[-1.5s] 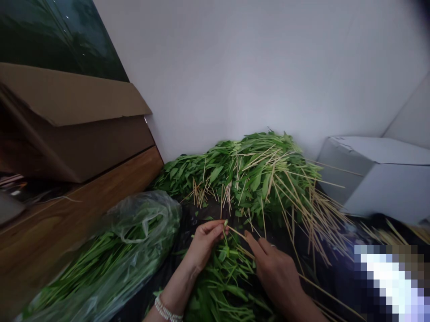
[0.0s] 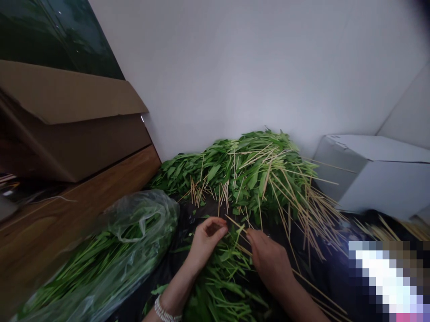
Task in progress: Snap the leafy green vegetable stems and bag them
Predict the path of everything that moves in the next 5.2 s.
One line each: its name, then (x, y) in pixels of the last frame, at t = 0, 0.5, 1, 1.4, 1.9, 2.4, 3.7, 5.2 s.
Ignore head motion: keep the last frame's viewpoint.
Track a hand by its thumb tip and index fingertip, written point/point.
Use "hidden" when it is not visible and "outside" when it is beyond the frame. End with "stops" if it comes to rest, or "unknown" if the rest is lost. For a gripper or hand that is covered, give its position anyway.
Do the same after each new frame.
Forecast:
bamboo skewer: (246, 232) (248, 229) (251, 229) (243, 234) (240, 234) (240, 235) (252, 228) (257, 224)
leafy green stem: (230, 253) (235, 246) (235, 250) (230, 255) (229, 256) (230, 257) (238, 249) hidden
leafy green stem: hidden (230, 251) (218, 250) (211, 247) (214, 247) (213, 248) (233, 247) hidden
left hand: (231, 231)/(229, 228) (238, 261)/(242, 252) (223, 230)/(223, 232) (216, 220)/(215, 216) (217, 221)/(217, 218) (218, 223)/(217, 218) (227, 229)/(228, 224) (242, 252)/(241, 250)
right hand: (251, 238)/(244, 235) (256, 236)/(249, 234) (258, 236)/(251, 234) (254, 242)/(243, 232) (253, 245)/(242, 233) (254, 246)/(241, 234) (259, 237)/(250, 228) (263, 231)/(256, 226)

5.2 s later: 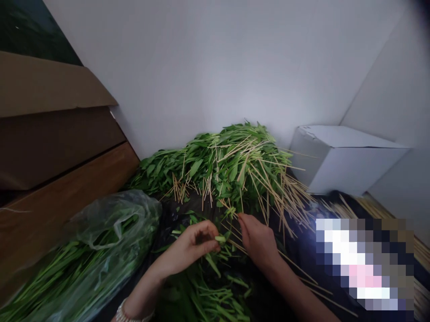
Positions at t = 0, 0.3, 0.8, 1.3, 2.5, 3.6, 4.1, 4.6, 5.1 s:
bamboo skewer: (237, 215) (237, 215) (225, 230) (223, 228) (224, 227) (229, 224) (232, 221) (235, 217) (223, 228)
leafy green stem: (208, 256) (205, 239) (196, 241) (199, 242) (206, 244) (210, 237) (215, 224) (211, 233) hidden
leafy green stem: hidden hidden hidden hidden hidden hidden (219, 245) (187, 227) (192, 251)
left hand: (220, 244)/(220, 242) (206, 215)/(208, 209) (195, 212)/(202, 209) (199, 216)/(204, 213) (208, 218)/(210, 217) (204, 217)/(206, 213) (217, 243)/(226, 241) (170, 217)/(174, 214) (200, 219)/(197, 210)
right hand: (243, 221)/(237, 217) (243, 221)/(236, 216) (232, 237)/(223, 229) (232, 236)/(224, 228) (234, 236)/(224, 228) (236, 230)/(229, 227) (237, 226)/(232, 224) (241, 223)/(236, 220) (233, 235)/(224, 226)

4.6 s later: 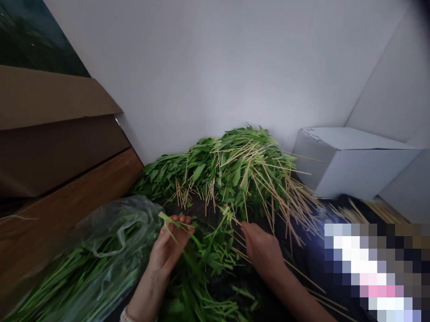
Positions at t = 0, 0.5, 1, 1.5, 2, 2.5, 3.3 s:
bamboo skewer: (239, 223) (227, 235) (228, 233) (229, 230) (228, 231) (226, 234) (225, 235)
leafy green stem: (189, 234) (196, 259) (195, 260) (199, 259) (196, 264) stops
left hand: (172, 225)/(176, 221) (203, 225)/(200, 216) (197, 223)/(197, 217) (197, 221)/(196, 217) (196, 222)/(196, 218) (195, 223)/(196, 219) (199, 225)/(199, 223)
right hand: (246, 229)/(240, 226) (237, 242)/(228, 233) (240, 242)/(229, 231) (241, 241)/(230, 230) (245, 242)/(230, 229) (242, 245)/(227, 234) (241, 247)/(227, 235)

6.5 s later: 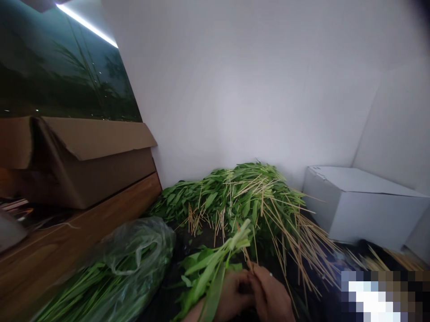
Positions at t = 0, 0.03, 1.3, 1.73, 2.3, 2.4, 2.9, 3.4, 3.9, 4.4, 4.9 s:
bamboo skewer: (248, 259) (249, 258) (228, 193) (231, 197) (231, 197) (231, 197) (231, 197) (231, 197) (231, 197) hidden hidden
bamboo skewer: hidden hidden hidden hidden hidden hidden (254, 278) (248, 264) (246, 262) (237, 271) (238, 271)
leafy green stem: (220, 266) (220, 264) (214, 180) (216, 184) hidden hidden hidden hidden hidden hidden hidden
leafy green stem: hidden hidden hidden hidden hidden hidden hidden (232, 301) (224, 300) (212, 285) (211, 286)
left hand: (266, 301)/(268, 302) (266, 301)/(268, 302) (228, 204)/(228, 204) (227, 207)/(228, 204) (223, 261)/(226, 262) (225, 266)/(228, 267) outside (236, 304)/(238, 303) (232, 278)/(233, 276) (215, 255)/(216, 250) (214, 254)/(217, 250)
right hand: (254, 282)/(248, 267) (254, 282)/(248, 267) (243, 280)/(238, 265) (248, 278)/(242, 263) (256, 283)/(255, 291) (254, 289)/(255, 293) (264, 283)/(260, 286) (252, 271)/(248, 269) (253, 273)/(246, 261) (250, 285)/(237, 268) (251, 283)/(239, 268)

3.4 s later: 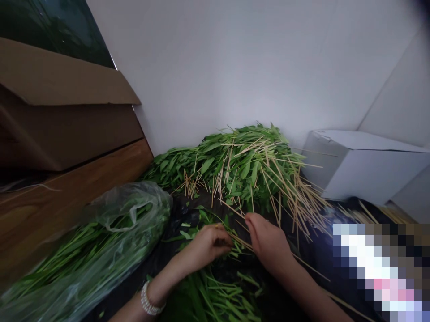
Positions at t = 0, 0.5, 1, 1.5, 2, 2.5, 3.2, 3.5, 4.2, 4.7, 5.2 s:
bamboo skewer: (245, 217) (244, 215) (234, 223) (235, 223) (234, 223) (233, 224) (233, 227) (247, 214) stops
leafy green stem: (228, 248) (221, 247) (209, 236) (208, 237) (208, 237) (209, 237) (220, 245) (225, 226) (230, 228) (225, 229) (225, 229)
leafy green stem: hidden hidden hidden hidden hidden hidden hidden hidden (220, 239) (235, 266) (235, 266)
left hand: (232, 250)/(233, 249) (229, 229)/(229, 228) (212, 211)/(213, 207) (211, 210)/(213, 207) (211, 210)/(213, 207) (212, 212)/(212, 209) (228, 227)/(227, 223) (244, 263)/(242, 260) (225, 225)/(224, 227) (232, 315)/(233, 292) (228, 288)/(231, 282)
right hand: (249, 222)/(245, 222) (250, 224)/(244, 214) (248, 233)/(234, 221) (248, 232)/(235, 221) (248, 233)/(235, 221) (246, 236)/(234, 223) (242, 235)/(234, 226) (253, 223)/(247, 214) stops

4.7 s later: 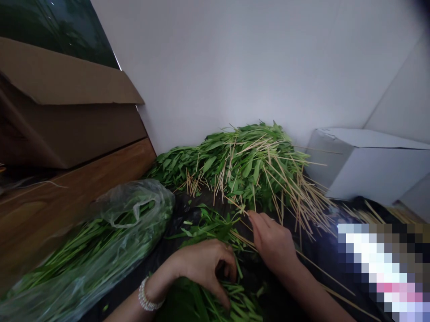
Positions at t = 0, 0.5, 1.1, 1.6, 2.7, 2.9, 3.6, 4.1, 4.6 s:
bamboo skewer: (247, 213) (247, 213) (246, 213) (247, 213) (247, 214) (239, 219) (239, 222) (238, 224) (236, 225)
leafy green stem: (226, 226) (227, 226) (230, 225) (231, 225) (227, 229) (224, 233) (224, 237) stops
leafy green stem: hidden (219, 286) (213, 242) (217, 255) (210, 232) (206, 236) (204, 241) (205, 244) (205, 246)
left hand: (233, 311)/(235, 289) (230, 285)/(233, 279) (225, 219)/(226, 221) (232, 235)/(231, 224) (204, 201)/(206, 198) (208, 204)/(209, 201) (214, 208)/(214, 207) (218, 213)/(218, 211) (219, 214)/(219, 212)
right hand: (253, 221)/(248, 213) (253, 221)/(248, 214) (253, 222)/(247, 214) (253, 221)/(247, 214) (254, 223)/(246, 214) (250, 227)/(240, 219) (248, 229)/(238, 222) (246, 232)/(237, 224) (246, 232)/(234, 225)

